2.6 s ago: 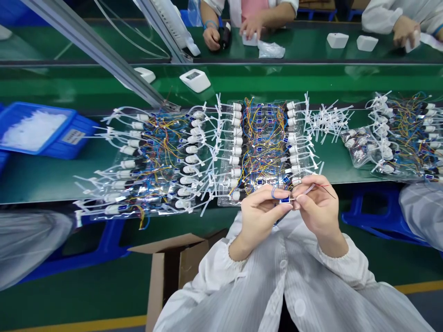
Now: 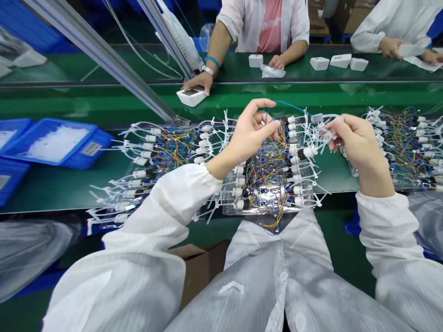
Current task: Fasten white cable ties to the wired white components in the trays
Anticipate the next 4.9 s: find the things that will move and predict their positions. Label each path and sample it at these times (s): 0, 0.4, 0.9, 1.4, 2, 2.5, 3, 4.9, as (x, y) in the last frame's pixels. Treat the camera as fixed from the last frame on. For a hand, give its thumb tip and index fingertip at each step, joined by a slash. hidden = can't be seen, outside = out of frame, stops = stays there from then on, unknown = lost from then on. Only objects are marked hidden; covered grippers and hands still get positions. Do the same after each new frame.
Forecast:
white wired component with tubing: (309, 151) (297, 135) (295, 139) (292, 133) (293, 134) (292, 134) (292, 135) (292, 138)
white wired component with tubing: hidden hidden hidden hidden hidden hidden (293, 124) (299, 132)
left hand: (280, 123)/(275, 104) (274, 116)/(274, 115) (274, 128)/(278, 123) (280, 123)/(283, 125) (272, 114)/(272, 115) (279, 124)/(282, 126) (280, 120)/(283, 120) (300, 134)/(301, 137)
right hand: (326, 118)/(333, 138) (306, 114)/(315, 127) (300, 138)/(304, 143) (302, 139)/(298, 142) (292, 143)/(292, 143) (299, 142)/(299, 141) (289, 143)/(288, 146) unknown

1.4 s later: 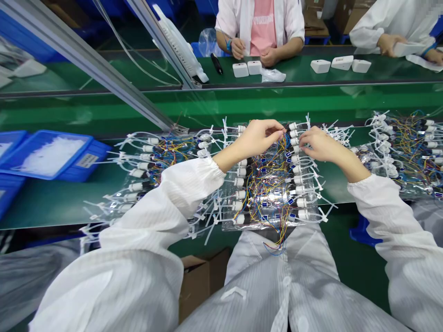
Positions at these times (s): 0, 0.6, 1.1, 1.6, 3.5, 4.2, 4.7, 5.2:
white wired component with tubing: hidden hidden hidden (295, 134) (301, 139) (297, 134) (306, 108) (340, 99)
left hand: (281, 133)/(284, 135) (272, 123)/(273, 124) (280, 133)/(283, 136) (282, 130)/(285, 129) (302, 141)/(303, 144) (298, 127)/(300, 130) (313, 98)/(312, 98) (282, 154)/(290, 156)
right hand: (304, 147)/(300, 150) (294, 151)/(294, 151) (302, 150)/(301, 149) (291, 152)/(290, 155) unknown

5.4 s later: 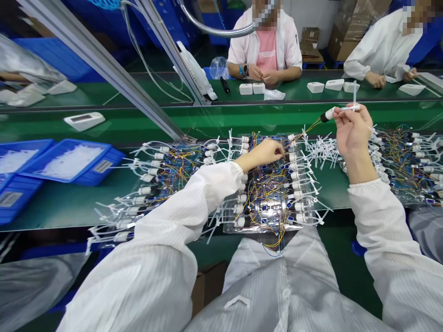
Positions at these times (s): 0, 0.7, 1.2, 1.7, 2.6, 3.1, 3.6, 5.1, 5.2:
white wired component with tubing: (330, 114) (318, 118) (333, 124) (411, 96) (414, 152) (415, 184) (409, 223) (292, 241) (292, 241)
left hand: (279, 155)/(283, 157) (286, 150)/(287, 146) (279, 141)/(280, 147) (275, 144)/(274, 150) (307, 149)/(310, 149) (321, 179)/(324, 178) unknown
right hand: (343, 102)/(351, 109) (341, 102)/(344, 112) (362, 110)/(362, 122) outside unknown

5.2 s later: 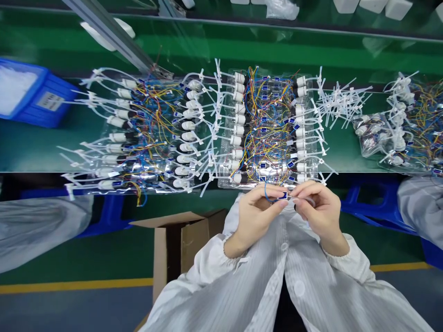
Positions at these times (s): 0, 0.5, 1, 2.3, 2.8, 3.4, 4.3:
white wired component with tubing: (298, 202) (296, 203) (295, 203) (296, 205) (300, 144) (305, 83) (307, 78)
left hand: (292, 201)/(284, 198) (296, 202)/(291, 200) (292, 199)/(297, 201) (296, 208)/(299, 204) (295, 132)/(295, 136) (291, 103)/(294, 106) (285, 96)/(283, 98)

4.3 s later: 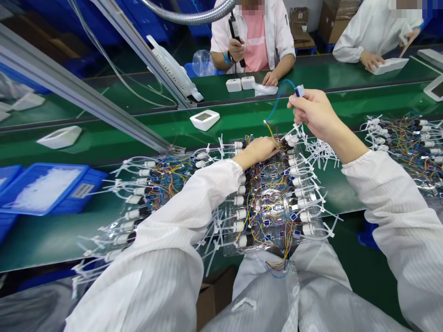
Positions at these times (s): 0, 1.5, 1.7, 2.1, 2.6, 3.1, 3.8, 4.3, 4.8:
white wired component with tubing: (291, 140) (290, 152) stops
left hand: (276, 151)/(275, 151) (278, 162)/(283, 158) (279, 171)/(276, 170) (280, 168)/(279, 167) (280, 163)/(280, 163) (285, 163)/(285, 159) (276, 154)/(279, 153) (285, 174)/(289, 172) (289, 170)/(290, 172)
right hand: (273, 92)/(289, 101) (290, 156)/(286, 153) (293, 159)/(292, 159) (290, 152)/(289, 155) (296, 159)/(292, 160) (288, 152)/(286, 153) (292, 162)/(295, 164) (296, 175)/(296, 175) (294, 180)/(296, 184)

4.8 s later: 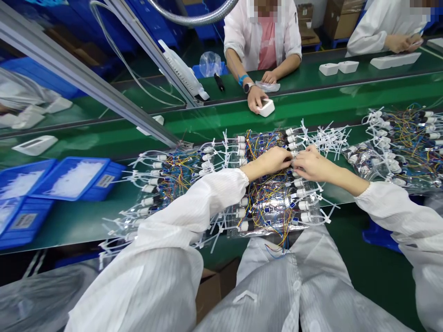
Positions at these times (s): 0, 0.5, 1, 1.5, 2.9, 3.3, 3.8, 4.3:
white wired component with tubing: (290, 132) (290, 132) (290, 132) (290, 132) (289, 133) (289, 133) (279, 113) (275, 117)
left hand: (289, 163)/(290, 164) (288, 162)/(291, 161) (281, 130)/(285, 132) (271, 131)/(276, 131) (282, 135)/(285, 136) (285, 132)/(286, 134) (281, 108)/(283, 109) (276, 110)/(279, 111)
right hand: (294, 171)/(296, 175) (300, 159)/(300, 160) (312, 136)/(308, 134) (298, 137)/(300, 137) (309, 131)/(304, 132) (302, 141)/(301, 143) (309, 133)/(308, 137) (288, 149)/(294, 151)

